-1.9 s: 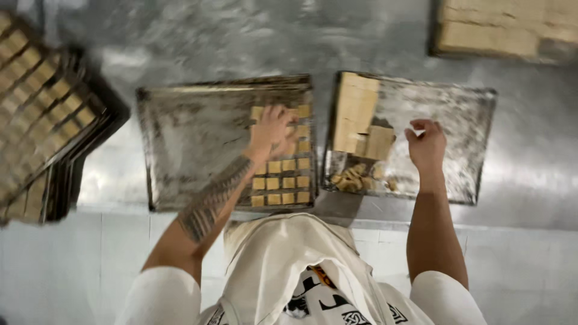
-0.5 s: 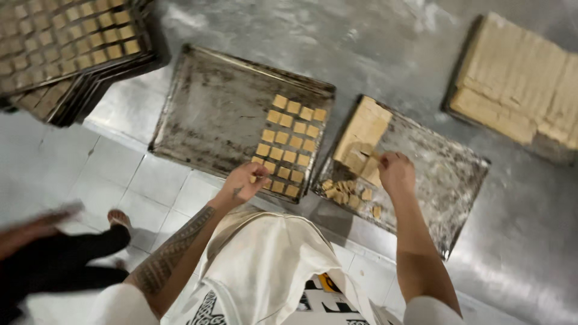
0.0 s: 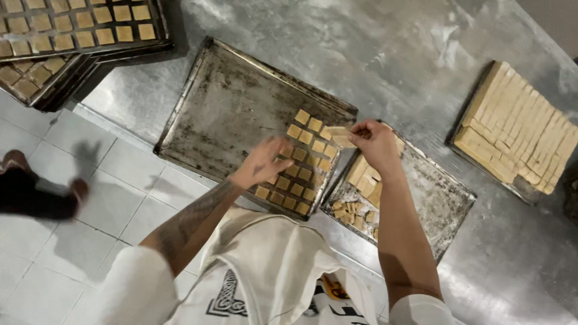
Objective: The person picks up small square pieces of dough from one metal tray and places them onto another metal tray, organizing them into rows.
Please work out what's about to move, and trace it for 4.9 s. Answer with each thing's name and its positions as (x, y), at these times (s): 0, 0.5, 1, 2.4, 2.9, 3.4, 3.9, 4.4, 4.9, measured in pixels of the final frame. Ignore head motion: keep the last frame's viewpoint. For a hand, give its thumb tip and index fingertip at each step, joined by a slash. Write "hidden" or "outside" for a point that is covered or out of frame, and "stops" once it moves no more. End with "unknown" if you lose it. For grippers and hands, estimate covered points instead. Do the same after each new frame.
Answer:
scored dough slab: (341, 136) (269, 123) hidden hidden hidden hidden hidden hidden hidden
short dough strip: hidden hidden (213, 122) (208, 142) stops
left hand: (290, 164)/(288, 148) (259, 128)/(264, 124) (223, 131)/(205, 117) (211, 129)/(212, 123) (317, 120)/(325, 115) (320, 124)/(326, 113) (330, 124)/(341, 116) (300, 142)/(299, 129) (219, 183)/(225, 155)
right hand: (350, 136)/(353, 129) (285, 116)/(287, 112) (308, 116)/(312, 113) (235, 130)/(236, 126) (337, 126)/(337, 120) (343, 135)/(348, 125) (348, 138)/(355, 123) (354, 163)/(361, 156) (314, 154)/(322, 148)

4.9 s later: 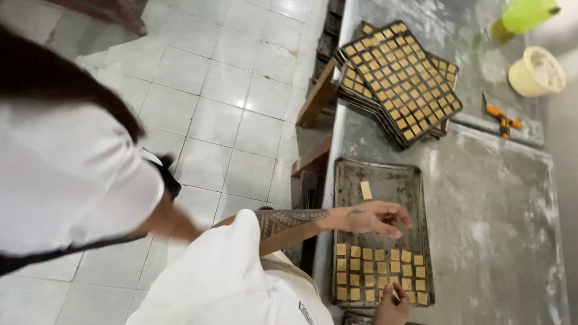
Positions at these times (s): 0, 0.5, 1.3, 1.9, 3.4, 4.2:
short dough strip: (366, 190) (366, 190) (366, 190) (366, 190) (339, 247) hidden
left hand: (398, 237)/(406, 229) (149, 221)/(197, 256) unknown
right hand: (387, 291)/(393, 294) (392, 293)/(398, 297) (366, 277)/(371, 279) (363, 304)/(367, 307) (352, 267)/(359, 264) (342, 300)/(352, 297)

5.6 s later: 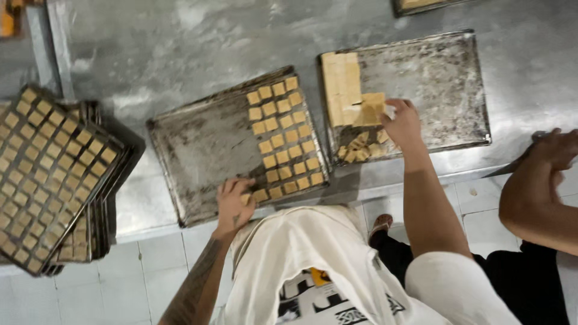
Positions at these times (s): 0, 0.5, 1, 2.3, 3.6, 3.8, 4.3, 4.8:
small stack of dough squares: (352, 114) (379, 93) (376, 97) (235, 153) (223, 148) stops
dough square: hidden hidden hidden hidden (257, 169) (254, 172) (247, 174) (247, 174)
left hand: (253, 198)/(253, 183) (261, 186)/(259, 176) (261, 187)/(260, 178) (223, 159)/(220, 150) (245, 174)/(242, 164) (243, 179)/(241, 165) (211, 150)/(215, 139) (209, 156)/(211, 153)
right hand: (381, 115)/(387, 102) (377, 103)/(378, 89) (379, 102)/(377, 93) (249, 148)/(247, 139) (262, 172)/(261, 160) (262, 176)/(256, 162) (240, 146)/(231, 133) (234, 142)/(235, 138)

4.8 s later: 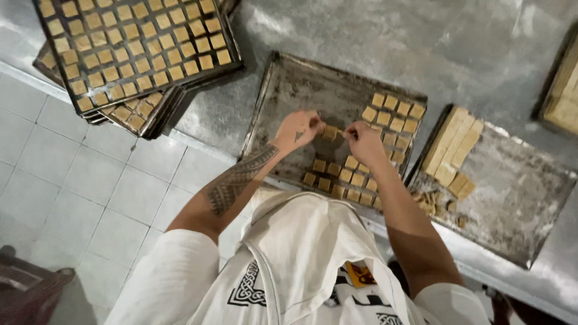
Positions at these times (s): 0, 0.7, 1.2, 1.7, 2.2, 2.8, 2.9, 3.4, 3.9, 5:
left hand: (315, 131)/(317, 130) (322, 154)/(330, 143) (314, 129)/(323, 122) (318, 123)/(321, 120) (292, 129)/(286, 128) (291, 154)/(287, 152) (292, 160)/(291, 154) (292, 176)/(295, 162) (305, 181)/(313, 169) (328, 134)/(328, 131)
right hand: (347, 136)/(347, 133) (347, 163)/(350, 148) (338, 142)/(339, 128) (338, 141)/(339, 127) (335, 130)/(338, 128) (326, 151)/(328, 145) (316, 162)/(318, 156) (310, 182)/(315, 166) (327, 188)/(333, 174) (346, 139)/(349, 137)

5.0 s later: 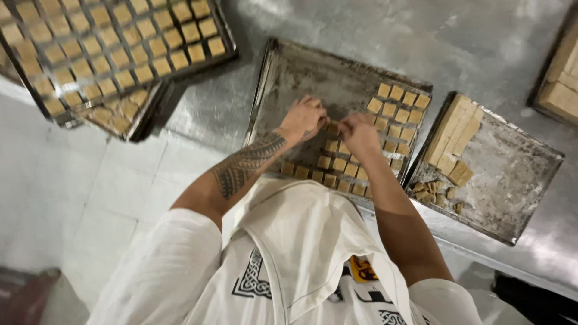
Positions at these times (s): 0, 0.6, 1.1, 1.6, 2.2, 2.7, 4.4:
tan layered dough block: (461, 174) (461, 174) (461, 174) (461, 174) (461, 174) (461, 174) (427, 165)
left hand: (322, 122)/(321, 119) (292, 152)/(295, 138) (282, 162)/(287, 150) (299, 146)/(299, 134) (307, 125)/(306, 120) (292, 134)/(305, 120) (318, 139)/(325, 140)
right hand: (341, 127)/(344, 125) (313, 158)/(316, 144) (304, 171)/(305, 154) (326, 140)/(335, 129) (326, 134)/(328, 126) (318, 142)/(321, 124) (422, 169)/(427, 163)

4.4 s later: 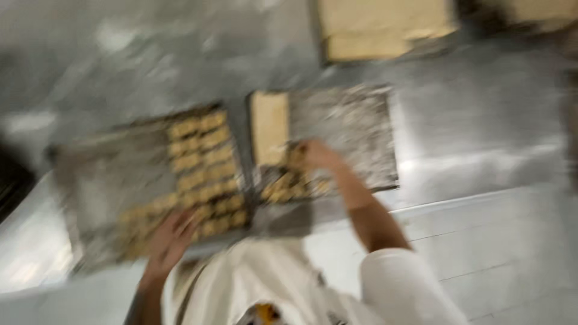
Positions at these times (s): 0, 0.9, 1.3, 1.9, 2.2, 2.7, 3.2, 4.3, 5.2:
tan layered dough block: (297, 155) (181, 177) (148, 192) (159, 171) (153, 170) stops
small stack of dough squares: hidden hidden hidden (125, 177) (117, 178) (115, 177) (72, 204) stops
small stack of dough squares: hidden hidden hidden (118, 215) (118, 215) (118, 215) (118, 215) (118, 215) (129, 211)
left hand: (174, 210)/(183, 205) (189, 185)/(184, 170) (162, 194)/(162, 190) (130, 178)/(126, 173) (107, 192)/(92, 180) (135, 179)/(128, 172) (108, 185)/(110, 189) (148, 261)/(147, 244) (155, 208)/(153, 207)
right hand: (298, 160)/(300, 151) (195, 178)/(197, 165) (174, 185)/(178, 171) (175, 164)/(174, 149) (181, 165)/(181, 150) (165, 201)/(153, 196) (159, 191)/(164, 185) (174, 246)/(161, 235) (170, 186)/(177, 183)

